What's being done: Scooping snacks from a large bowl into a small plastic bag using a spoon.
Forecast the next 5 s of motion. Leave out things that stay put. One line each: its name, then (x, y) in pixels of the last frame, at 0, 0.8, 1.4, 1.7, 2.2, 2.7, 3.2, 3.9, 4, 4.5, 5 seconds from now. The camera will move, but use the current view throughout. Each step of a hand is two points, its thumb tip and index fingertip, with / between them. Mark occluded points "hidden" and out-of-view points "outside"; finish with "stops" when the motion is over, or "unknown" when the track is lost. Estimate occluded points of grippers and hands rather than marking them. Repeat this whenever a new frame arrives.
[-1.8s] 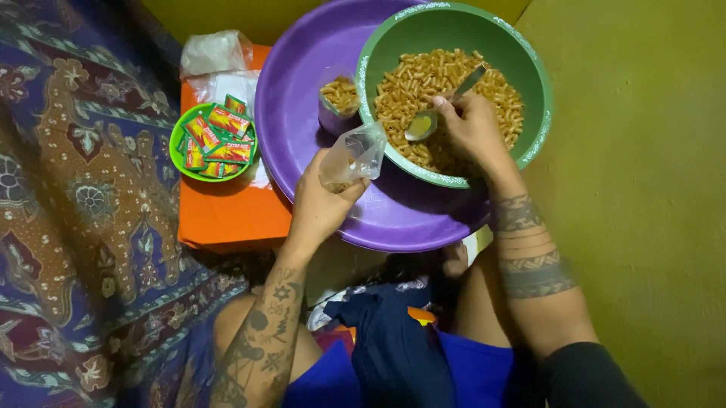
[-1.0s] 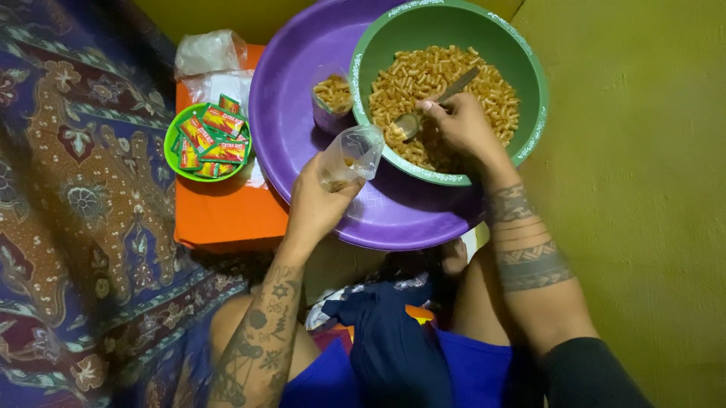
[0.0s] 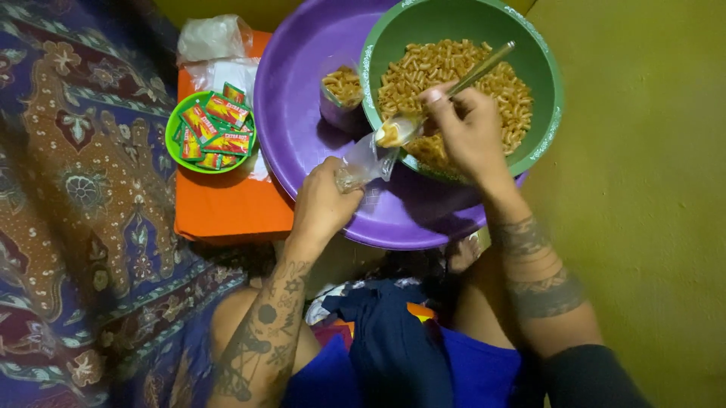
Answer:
metal spoon: (442, 97) (406, 127) (402, 150) (400, 153) (408, 147) (399, 149) (400, 147) (410, 148) (414, 144) (405, 150) (399, 157)
left hand: (354, 193)/(345, 173) (371, 183)/(357, 164) (364, 187)/(357, 159) stops
right hand: (433, 93)/(422, 98) (382, 131)/(373, 129) (384, 155)/(372, 151) (381, 158)/(371, 158) (381, 149)/(372, 147) (378, 156)/(371, 149) (384, 154)/(380, 152) (382, 150)/(374, 147) (386, 143)/(377, 138) (380, 157)/(372, 149) (377, 157)/(368, 155)

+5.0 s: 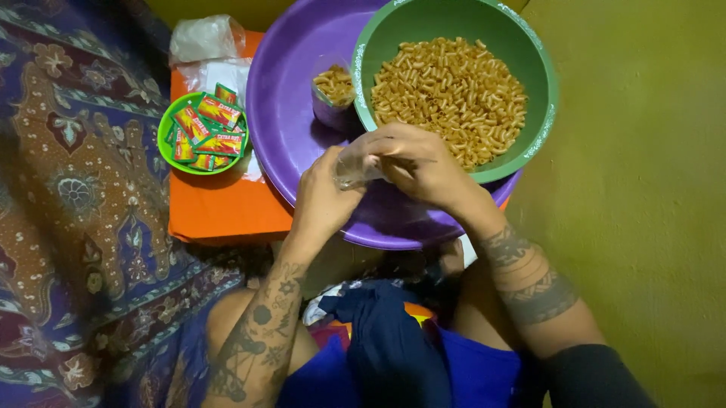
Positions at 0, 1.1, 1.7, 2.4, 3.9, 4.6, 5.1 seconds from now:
metal spoon: (392, 158) (414, 144) (394, 152) (407, 151) (409, 156) (394, 163) (408, 158)
right hand: (371, 158)/(362, 156) (380, 142)/(369, 140) (373, 156)/(362, 152) (376, 146)/(366, 145) (377, 150)/(364, 146) (371, 158)/(361, 156) (373, 154)/(358, 148)

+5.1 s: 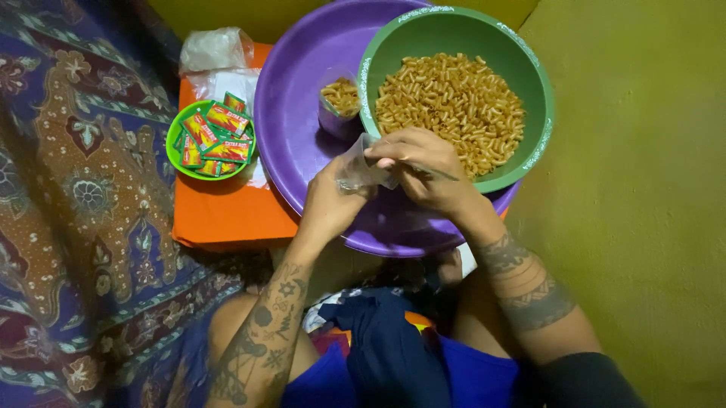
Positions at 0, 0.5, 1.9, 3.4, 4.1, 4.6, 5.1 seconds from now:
metal spoon: (413, 165) (417, 160) (414, 158) (396, 174) (409, 169) (398, 172) (409, 153)
left hand: (372, 190)/(360, 167) (372, 192)/(364, 166) (371, 197)/(362, 171) (369, 191)/(358, 161) (371, 187)/(359, 161) (371, 190)/(364, 165) (387, 165)/(370, 153)
right hand: (379, 161)/(364, 155) (383, 157)/(371, 151) (380, 154)/(371, 153) (363, 172)/(361, 171) (376, 162)/(371, 160) (381, 170)/(369, 169) (385, 150)/(374, 151)

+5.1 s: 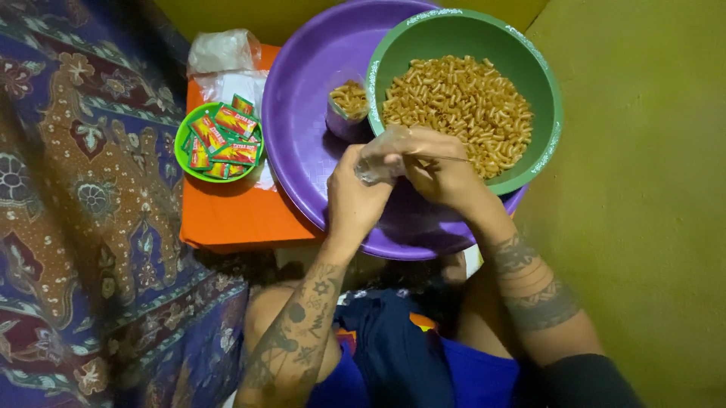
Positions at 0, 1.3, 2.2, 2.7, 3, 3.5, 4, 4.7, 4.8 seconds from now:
metal spoon: (420, 156) (431, 180) (462, 108) (445, 116) (452, 113) (460, 107) (460, 105) (413, 162) (417, 157)
small clear plastic bag: (379, 158) (386, 171) (382, 171) (378, 172) (369, 161) (375, 162) (388, 171) stops
left hand: (397, 168)/(379, 157) (400, 171)/(391, 158) (393, 182)/(379, 164) (397, 181)/(379, 164) (396, 178)/(376, 167) (401, 194)/(380, 178) (393, 200)/(379, 173) (401, 190)/(383, 169) (403, 190)/(386, 170)
right hand: (396, 153)/(386, 155) (388, 170)/(386, 171) (455, 121)/(449, 116) (431, 135)/(427, 135) (434, 133)/(430, 130) (441, 115)/(434, 108) (434, 119)/(427, 114) (386, 165)/(381, 161) (387, 162)/(383, 157)

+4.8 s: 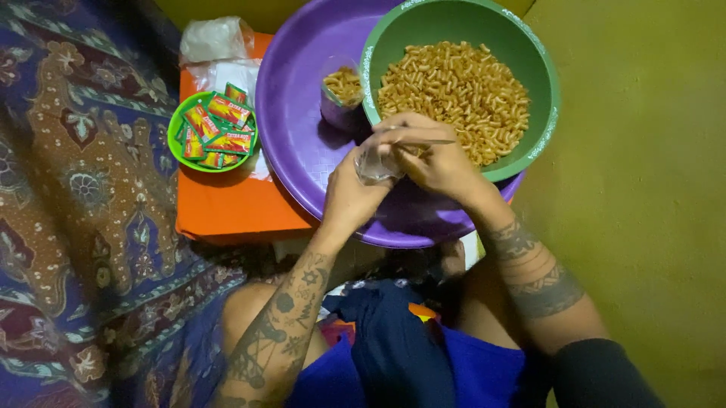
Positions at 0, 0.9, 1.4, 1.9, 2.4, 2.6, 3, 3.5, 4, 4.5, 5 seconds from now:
metal spoon: (408, 143) (418, 156) (419, 138) (411, 113) (421, 100) (412, 134) (391, 138) (416, 137) (424, 144) (416, 141) (425, 126)
small clear plastic bag: (378, 156) (374, 162) (379, 156) (367, 132) (370, 112) (355, 135) (353, 147) (376, 145) (381, 146) (371, 154) (366, 142)
left hand: (395, 178)/(378, 158) (403, 178)/(380, 159) (392, 182)/(376, 154) (388, 149)/(369, 127) (383, 140)/(370, 114) (371, 161)/(360, 134) (372, 175)/(358, 149) (393, 178)/(376, 153) (395, 179)/(379, 154) (390, 178)/(373, 153) (374, 168)/(358, 148)
right hand: (378, 148)/(374, 143) (390, 157)/(378, 154) (390, 145)/(384, 140) (378, 119)/(367, 114) (382, 109)/(373, 104) (376, 139)/(367, 129) (360, 139)/(349, 132) (385, 134)/(382, 131) (391, 144)/(384, 139) (383, 144)/(376, 139) (387, 126)/(380, 117)

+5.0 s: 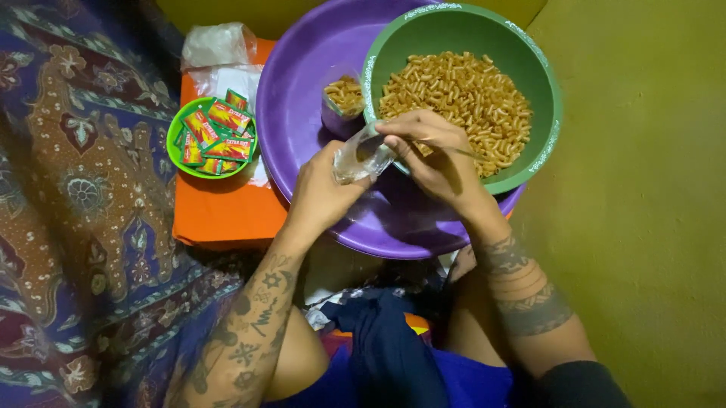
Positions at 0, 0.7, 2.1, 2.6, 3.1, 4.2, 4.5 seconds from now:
metal spoon: (422, 142) (411, 162) (463, 117) (457, 115) (473, 100) (415, 152) (411, 157)
small clear plastic bag: (363, 155) (362, 157) (376, 158) (375, 157) (376, 162) stops
left hand: (371, 182)/(356, 160) (374, 185)/(358, 166) (378, 202)/(364, 174) (373, 199)/(359, 172) (375, 203)/(362, 180) (369, 197)/(365, 169) (368, 198)/(365, 171)
right hand: (384, 141)/(377, 132) (367, 161)/(361, 152) (453, 120)/(453, 119) (443, 128)/(437, 132) (460, 103)/(449, 106) (387, 153)/(377, 147) (386, 160)/(378, 154)

